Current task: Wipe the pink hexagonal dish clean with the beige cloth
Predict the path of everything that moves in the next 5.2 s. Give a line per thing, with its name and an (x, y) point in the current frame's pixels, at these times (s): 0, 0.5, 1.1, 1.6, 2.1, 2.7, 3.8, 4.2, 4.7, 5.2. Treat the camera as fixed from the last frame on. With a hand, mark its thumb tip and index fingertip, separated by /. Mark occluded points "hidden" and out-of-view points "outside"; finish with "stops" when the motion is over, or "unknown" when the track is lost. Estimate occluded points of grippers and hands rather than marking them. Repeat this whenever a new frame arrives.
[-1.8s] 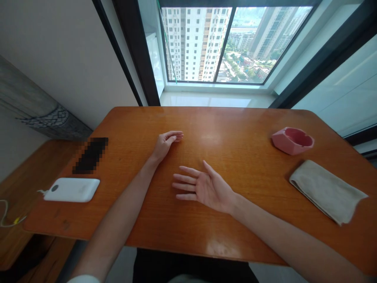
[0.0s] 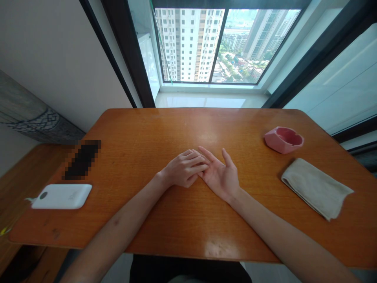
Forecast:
pink hexagonal dish: (284, 140) (284, 140) (284, 140) (284, 140) (284, 140) (284, 140) (284, 140) (280, 140) (246, 142) (188, 155)
left hand: (198, 171)/(208, 170) (202, 174)/(216, 170) (205, 168)/(212, 170) (206, 178)/(214, 179) (206, 185)/(219, 184) (205, 186)/(214, 186) (165, 140)/(170, 143) stops
right hand: (220, 149)/(201, 147) (220, 150)/(200, 147) (219, 149)/(198, 149) (222, 148)/(201, 146) (226, 146)/(205, 146) (226, 146)/(205, 146) (235, 140)/(234, 145) (272, 135)/(284, 125) (237, 140)/(243, 129) (176, 166)/(176, 145)

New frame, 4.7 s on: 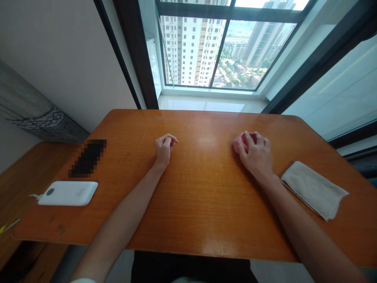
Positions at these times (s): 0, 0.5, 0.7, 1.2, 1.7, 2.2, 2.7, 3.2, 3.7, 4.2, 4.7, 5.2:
pink hexagonal dish: (247, 145) (191, 156) (192, 158) (192, 158) (192, 158) (192, 158) (192, 158) (190, 159) (197, 148) stops
beige cloth: (314, 189) (314, 189) (314, 189) (284, 180) (203, 202) (204, 207) (235, 188) (189, 165) (210, 146) (217, 141) (216, 143) (215, 144)
left hand: (171, 140)/(176, 143) (172, 141)/(176, 143) (172, 141)/(175, 144) (172, 141)/(176, 144) (173, 141)/(177, 145) (173, 142)/(177, 145) (173, 141)/(178, 144) (174, 141)/(178, 144) (189, 147)/(191, 133) (200, 162)/(200, 138) (199, 156)/(195, 134) (202, 166)/(200, 137)
right hand: (239, 143)/(244, 133) (181, 166)/(181, 145) (230, 156)/(232, 138) (275, 179)/(272, 169) (188, 199)/(193, 175) (181, 229)/(189, 191) (241, 184)/(233, 171) (188, 173)/(184, 169) (204, 139)/(203, 150) (210, 133)/(206, 141) stops

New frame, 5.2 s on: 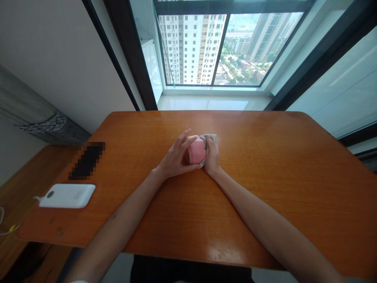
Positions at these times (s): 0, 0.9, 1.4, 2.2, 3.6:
pink hexagonal dish: (196, 150) (198, 140) (194, 139) (193, 142) (190, 144)
beige cloth: (209, 146) (210, 136) (207, 136) (205, 139) (203, 141)
left hand: (199, 167)/(196, 138) (201, 154)/(200, 132) (198, 154)/(196, 132) (196, 146)/(192, 129) (192, 142)/(191, 133)
right hand: (207, 135)/(204, 144) (211, 123)/(206, 135) (207, 125)/(202, 136) (207, 126)/(200, 138) (200, 130)/(199, 143)

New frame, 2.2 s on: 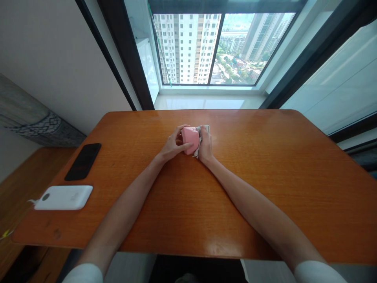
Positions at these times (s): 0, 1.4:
right hand: (203, 124)/(197, 137) (197, 128)/(196, 142)

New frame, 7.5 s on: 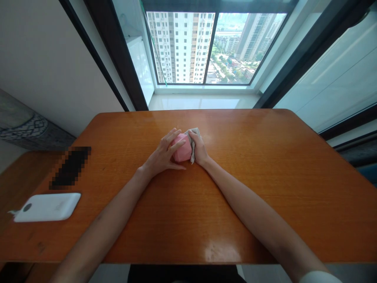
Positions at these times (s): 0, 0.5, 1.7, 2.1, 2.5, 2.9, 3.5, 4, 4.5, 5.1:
pink hexagonal dish: (181, 148) (188, 155) (183, 156) stops
beige cloth: (193, 142) (200, 151) (196, 152) stops
left hand: (184, 168)/(184, 141) (188, 173)/(187, 142) (189, 166)/(184, 141) (190, 178)/(186, 141) (190, 162)/(185, 143) (174, 157)/(177, 140) (165, 148)/(172, 137) (172, 154)/(179, 145) (187, 173)/(188, 146) (188, 168)/(183, 138)
right hand: (189, 131)/(188, 140) (196, 137)/(195, 146) (191, 138)/(191, 151) (192, 138)/(191, 149) (191, 139)/(190, 152) (191, 138)/(191, 152) (191, 138)/(190, 152) (191, 138)/(190, 151) stops

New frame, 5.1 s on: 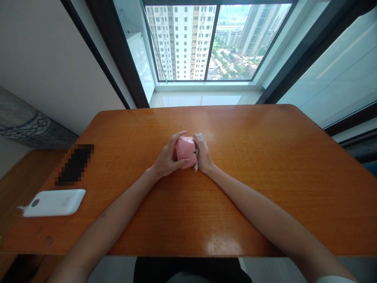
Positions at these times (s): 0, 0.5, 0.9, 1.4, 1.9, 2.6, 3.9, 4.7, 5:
left hand: (191, 164)/(185, 134) (193, 170)/(188, 139) (192, 166)/(185, 135) (192, 164)/(186, 139) (193, 170)/(190, 141) (194, 170)/(190, 141) (184, 155)/(184, 137) (179, 143)/(184, 137) (182, 150)/(187, 141)
right hand: (194, 134)/(194, 146) (194, 134)/(192, 147) (193, 134)/(192, 148) (192, 136)/(191, 150) (194, 133)/(192, 146) (194, 134)/(192, 146) (187, 139)/(192, 152) stops

